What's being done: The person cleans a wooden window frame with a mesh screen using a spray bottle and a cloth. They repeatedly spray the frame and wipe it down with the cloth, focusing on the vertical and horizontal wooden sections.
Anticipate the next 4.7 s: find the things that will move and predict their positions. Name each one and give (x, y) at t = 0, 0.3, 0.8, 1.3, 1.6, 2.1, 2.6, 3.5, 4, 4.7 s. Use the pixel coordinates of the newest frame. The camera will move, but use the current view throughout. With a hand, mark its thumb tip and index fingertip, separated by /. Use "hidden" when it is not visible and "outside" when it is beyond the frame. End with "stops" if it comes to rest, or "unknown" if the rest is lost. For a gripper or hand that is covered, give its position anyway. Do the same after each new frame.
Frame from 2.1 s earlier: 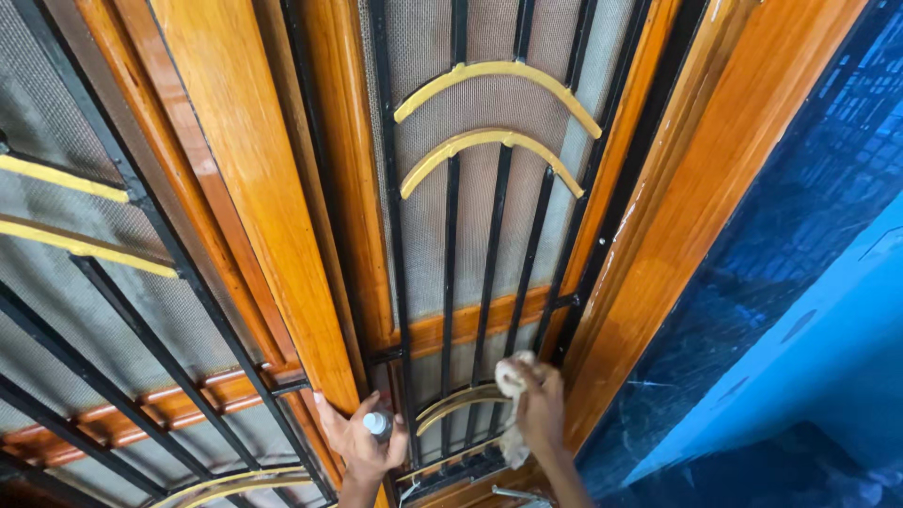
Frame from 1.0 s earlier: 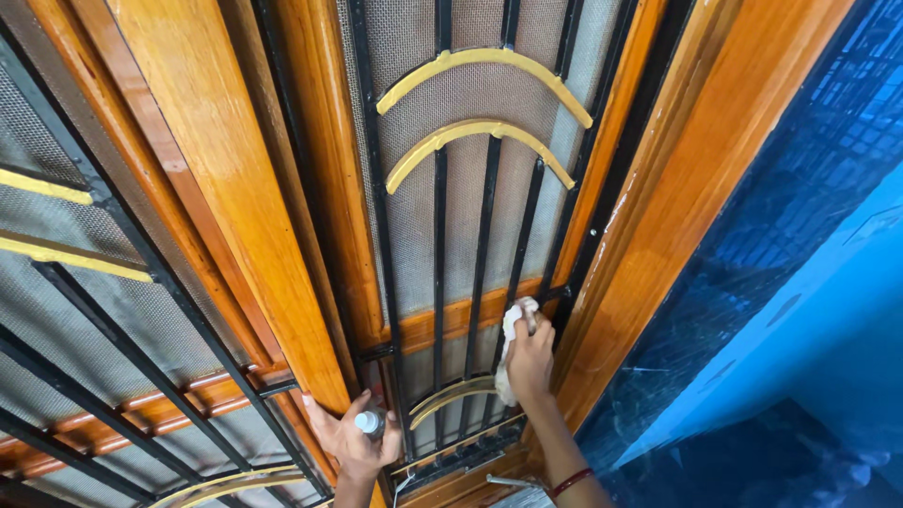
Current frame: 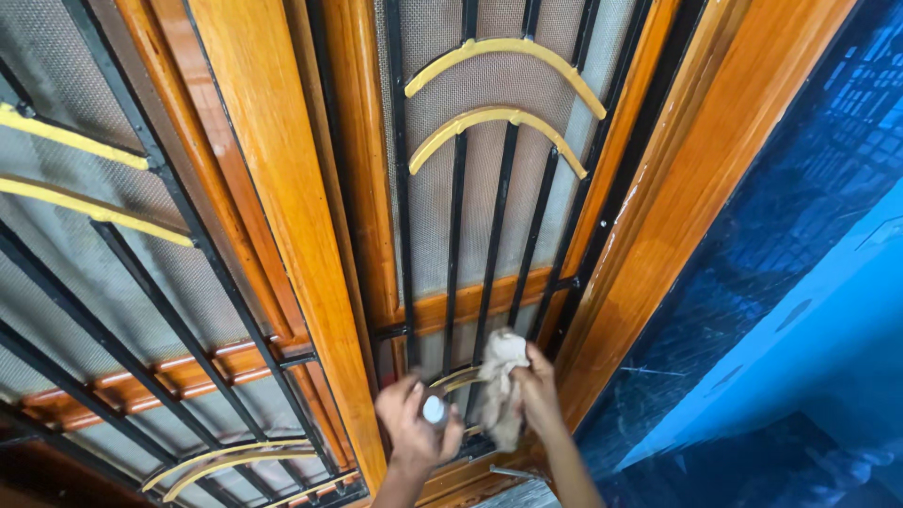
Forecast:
small spray bottle with white nozzle: (435, 413) (456, 395) (461, 391) (441, 388) (467, 377) (516, 361) (531, 362) (424, 415) (416, 409) (417, 409)
stained white cloth: (501, 381) (475, 437) (474, 451) (504, 417) (527, 405) (559, 391) (569, 387) (568, 285) (555, 317) (548, 290)
left hand: (449, 402)/(416, 377) (466, 388)/(433, 354) (475, 385)/(430, 348) (451, 376)/(422, 356) (479, 370)/(450, 345) (525, 355)/(505, 330) (540, 359)/(525, 338) (431, 400)/(413, 391) (423, 398)/(408, 383) (422, 398)/(409, 386)
right hand: (514, 372)/(509, 344) (495, 407)/(471, 398) (472, 428)/(469, 403) (515, 396)/(514, 381) (542, 381)/(540, 368) (572, 371)/(568, 357) (582, 373)/(583, 351) (557, 286)/(566, 278) (548, 316)/(553, 314) (539, 295)/(562, 283)

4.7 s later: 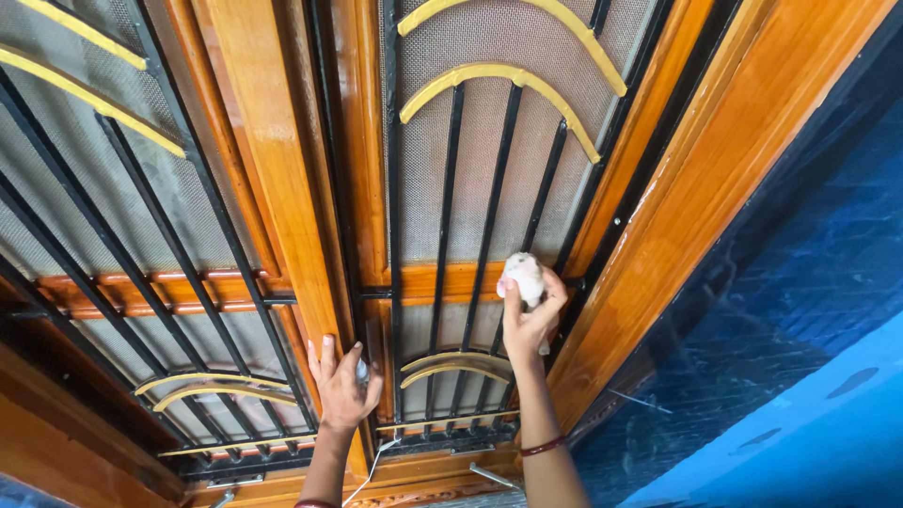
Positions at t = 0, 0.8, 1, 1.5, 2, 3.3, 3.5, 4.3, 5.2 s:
stained white cloth: (522, 282) (509, 303) (502, 335) (489, 304) (476, 304) (430, 294) (432, 308) (426, 351) (385, 337)
right hand: (511, 285)/(538, 278) (493, 305)/(510, 303) (488, 332)/(502, 327) (476, 311)/(500, 302) (455, 300)/(473, 297) (418, 296)/(429, 287) (418, 310)/(431, 301) (419, 359)/(429, 348) (378, 347)/(366, 333)

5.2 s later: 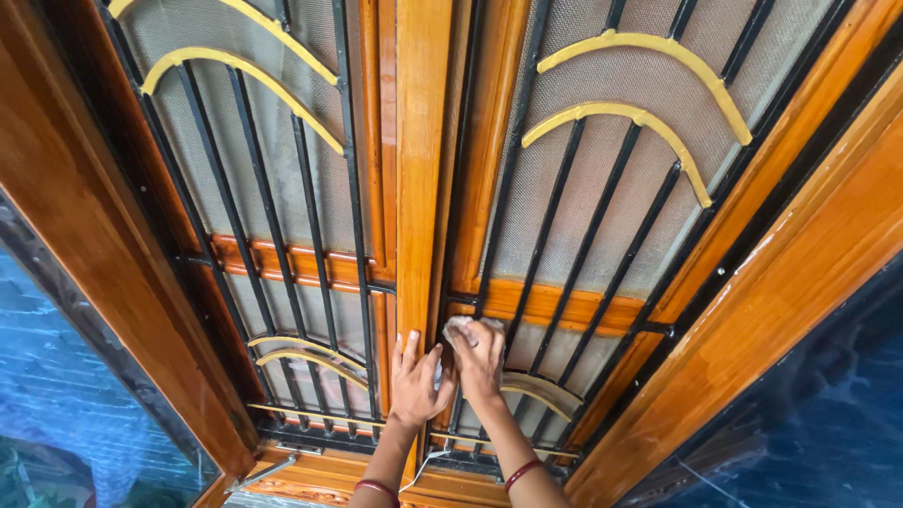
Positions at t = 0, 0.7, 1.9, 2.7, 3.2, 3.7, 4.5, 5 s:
small spray bottle with white nozzle: (437, 373) (438, 379) (449, 304) (425, 327) (417, 336) stops
stained white cloth: (466, 334) (458, 418) (508, 354) (469, 146) (469, 204) (460, 274) (457, 302) (455, 339)
left hand: (447, 367)/(438, 344) (448, 360)/(426, 333) (465, 310)/(456, 268) (438, 326)/(403, 294) (432, 337)/(402, 297) (430, 336)/(404, 300) (432, 337)/(402, 305) (432, 340)/(404, 309)
right hand: (457, 342)/(450, 326) (473, 389)/(468, 363) (548, 348)/(530, 327) (476, 139)/(497, 100) (463, 216)/(472, 183) (449, 291)/(462, 265) (442, 329)/(451, 304) (436, 364)/(444, 343)

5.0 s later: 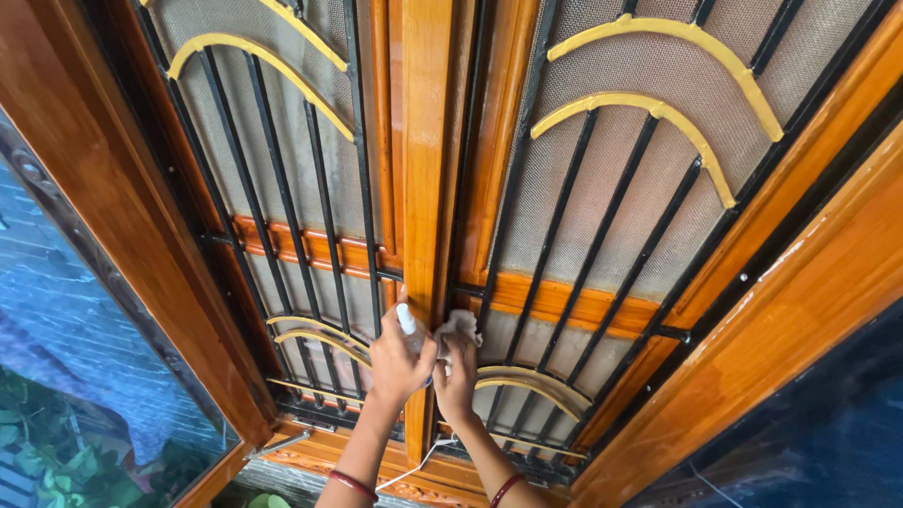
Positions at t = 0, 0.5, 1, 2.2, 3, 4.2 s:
small spray bottle with white nozzle: (411, 333) (405, 333) (391, 329) (385, 327) (398, 332) (413, 333)
stained white cloth: (457, 332) (476, 312) (471, 325) (510, 293) (504, 350) (527, 361)
left hand: (429, 332)/(401, 299) (423, 334)/(395, 294) (408, 329)/(385, 288) (402, 326)/(386, 296) (415, 332)/(397, 300) (430, 333)/(408, 303)
right hand: (437, 356)/(446, 335) (465, 326)/(486, 309) (461, 337)/(462, 317) (492, 298)/(497, 285) (493, 354)/(506, 340) (515, 366)/(523, 348)

